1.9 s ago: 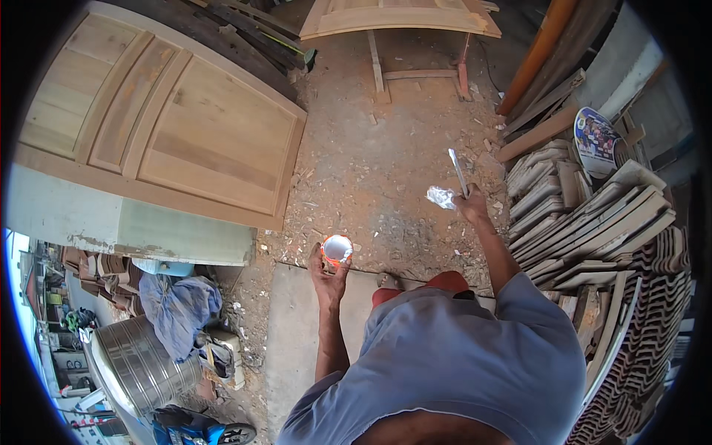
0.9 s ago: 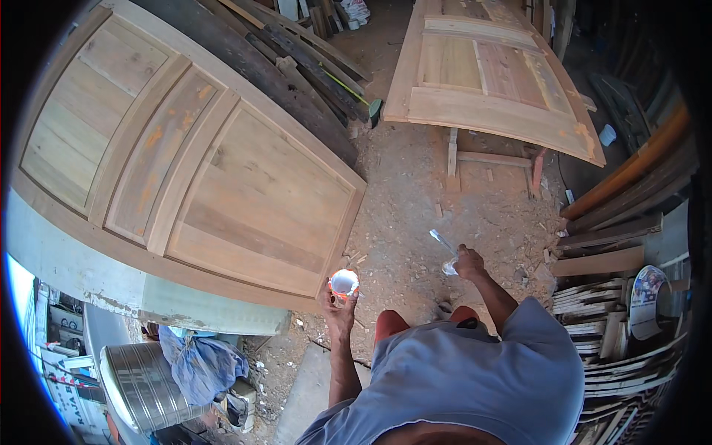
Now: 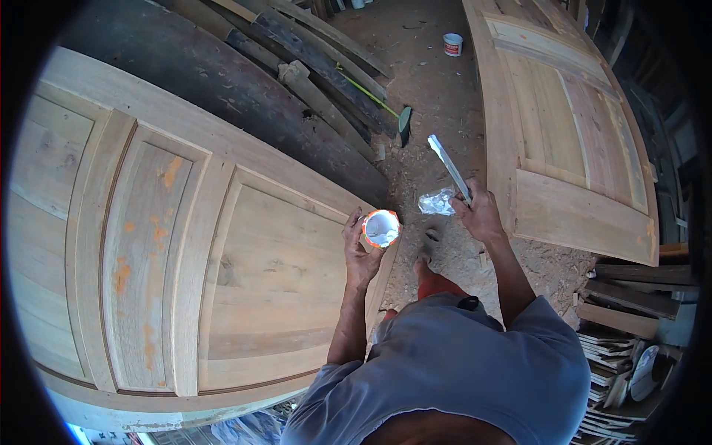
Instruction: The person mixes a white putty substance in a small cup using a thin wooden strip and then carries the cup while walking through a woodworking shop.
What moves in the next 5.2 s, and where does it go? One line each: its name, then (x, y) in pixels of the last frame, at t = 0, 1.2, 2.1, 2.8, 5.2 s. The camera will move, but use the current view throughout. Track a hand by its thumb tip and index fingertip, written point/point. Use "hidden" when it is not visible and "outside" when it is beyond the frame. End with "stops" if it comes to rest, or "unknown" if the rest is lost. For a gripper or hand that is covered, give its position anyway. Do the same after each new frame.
small orange and white putty cup: (380, 229) (386, 70) (375, 46) (385, 20) (380, 22)
thin flat mixing strip: (449, 169) (439, 71) (444, 51) (435, 19) (372, 38)
crumpled white-smeared plastic scrap: (436, 202) (436, 89) (449, 65) (439, 27) hidden
left hand: (389, 241)/(369, 217) (388, 75)/(382, 70) (379, 48)/(370, 48) (390, 20)/(379, 22) (387, 20)/(381, 25)
right hand: (453, 201)/(462, 190) (442, 86)/(450, 81) (453, 59)/(455, 57) (443, 23)/(444, 20) (377, 35)/(378, 36)

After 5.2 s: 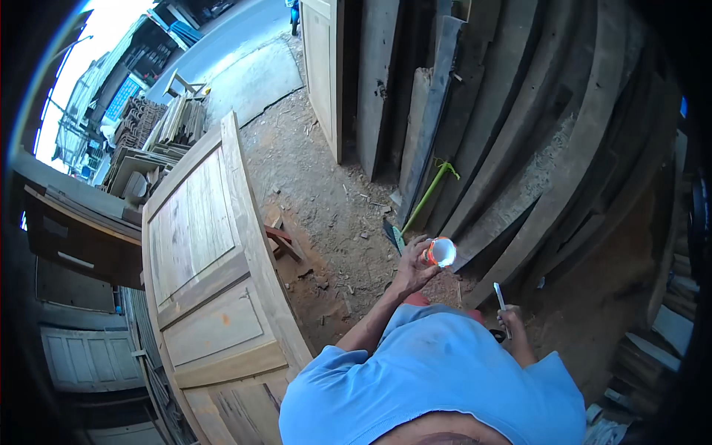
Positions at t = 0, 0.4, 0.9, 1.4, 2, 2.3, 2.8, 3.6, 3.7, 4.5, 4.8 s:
small orange and white putty cup: (441, 253) (331, 226) (290, 206) (264, 146) (238, 122) (230, 114) (224, 106) (200, 117) (192, 118) (168, 143) (164, 159)
thin flat mixing strip: (501, 303) (435, 225) (414, 210) (354, 147) (315, 116) (315, 116) (281, 98) (243, 106) (241, 103) (173, 147) (167, 160)
left hand: (439, 271)/(430, 243) (338, 238)/(319, 221) (299, 212)/(281, 204) (273, 149)/(256, 145) (245, 123)/(234, 122) (236, 116)/(222, 114) (230, 105)/(217, 109) (205, 115)/(195, 124) (197, 115)/(187, 124) (169, 136)/(167, 146) (165, 153)/(165, 162)
right hand: (497, 313)/(496, 315) (437, 240)/(441, 240) (418, 221)/(424, 223) (360, 152)/(367, 154) (319, 123)/(325, 122) (319, 119)/(325, 122) (287, 98)/(290, 98) (246, 103)/(251, 103) (244, 101)/(249, 100) (178, 139)/(180, 145) (176, 152)/(182, 159)

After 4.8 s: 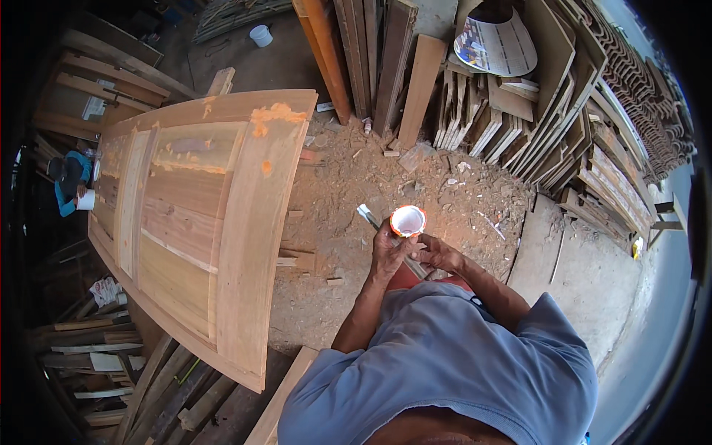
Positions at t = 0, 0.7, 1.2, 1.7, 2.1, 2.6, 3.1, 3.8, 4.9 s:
small orange and white putty cup: (407, 222) (394, 219) (408, 223) (407, 215) (414, 201) (417, 167) (393, 210) (330, 374) (276, 435)
thin flat mixing strip: (385, 235) (369, 222) (384, 224) (385, 218) (383, 205) (369, 182) (353, 245) (330, 402) outside
clear plastic bag: (415, 157) (415, 157) (415, 157) (414, 166) (428, 119) (449, 160) (443, 144) (364, 251) (270, 381)
left hand: (416, 236)/(407, 216) (404, 226)/(381, 212) (416, 229)/(395, 214) (417, 220)/(401, 209) (424, 207)/(404, 195) (425, 180)/(399, 161) (411, 217)/(370, 203) (347, 369)/(319, 380) (285, 431)/(267, 437)
right hand: (413, 255)/(410, 244) (433, 208)/(432, 202) (411, 180)/(407, 172) (418, 162)/(418, 162) (439, 121)/(436, 123) (449, 137)/(453, 140) (449, 141)/(448, 142) (356, 231)/(347, 232) (241, 394)/(246, 389)

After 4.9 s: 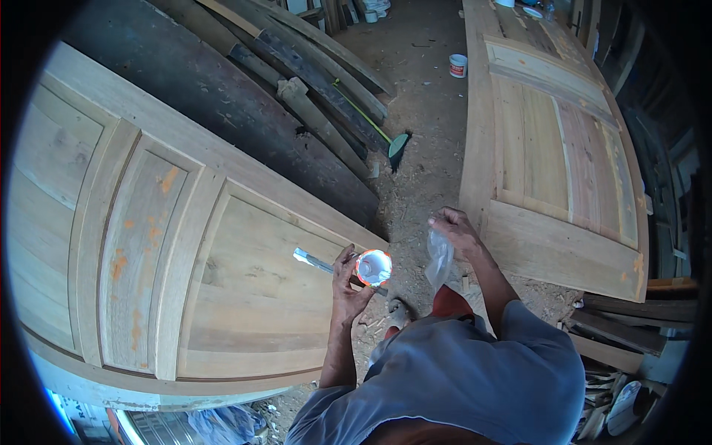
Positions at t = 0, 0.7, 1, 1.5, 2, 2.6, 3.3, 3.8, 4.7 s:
small orange and white putty cup: (373, 268) (376, 141) (418, 113) (399, 62) (383, 43) (383, 18) outside outside outside
thin flat mixing strip: (330, 269) (350, 137) (394, 102) (377, 54) (367, 42) (371, 19) outside outside outside
clear plastic bag: (439, 256) (422, 222) (426, 193) (443, 143) (441, 96) (418, 16) (445, 40) outside (473, 10)
left hand: (382, 283)/(365, 254) (382, 155)/(374, 130) (418, 125)/(417, 103) (397, 71)/(397, 54) (388, 48)/(382, 39) (388, 21)/(380, 16) outside outside outside
right hand: (431, 220)/(433, 225) (413, 185)/(422, 187) (435, 173)/(429, 160) (434, 99)/(439, 102) (430, 67)/(433, 72) (422, 2)/outside (443, 24)/(445, 27) outside (479, 2)/(480, 4)

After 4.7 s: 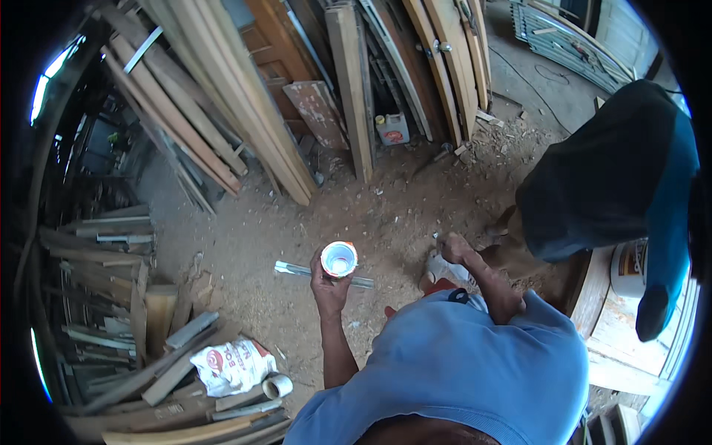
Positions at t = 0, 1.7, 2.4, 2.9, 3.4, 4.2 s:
small orange and white putty cup: (338, 259) (532, 26) (575, 33) (586, 32) (605, 39) (623, 52)
thin flat mixing strip: (317, 274) (513, 10) (588, 51) (613, 67) (632, 75) (651, 103)
clear plastic bag: (447, 269) (542, 62) (577, 60) (606, 75) (623, 76) (644, 99)
left hand: (358, 267)/(331, 243) (531, 30)/(531, 23) (571, 35)/(576, 31) (586, 34)/(586, 30) (604, 41)/(605, 37) (623, 54)/(622, 51)
right hand: (446, 244)/(442, 242) (541, 48)/(538, 54) (582, 55)/(581, 58) (608, 69)/(609, 73) (627, 74)/(633, 79) (650, 100)/(650, 104)

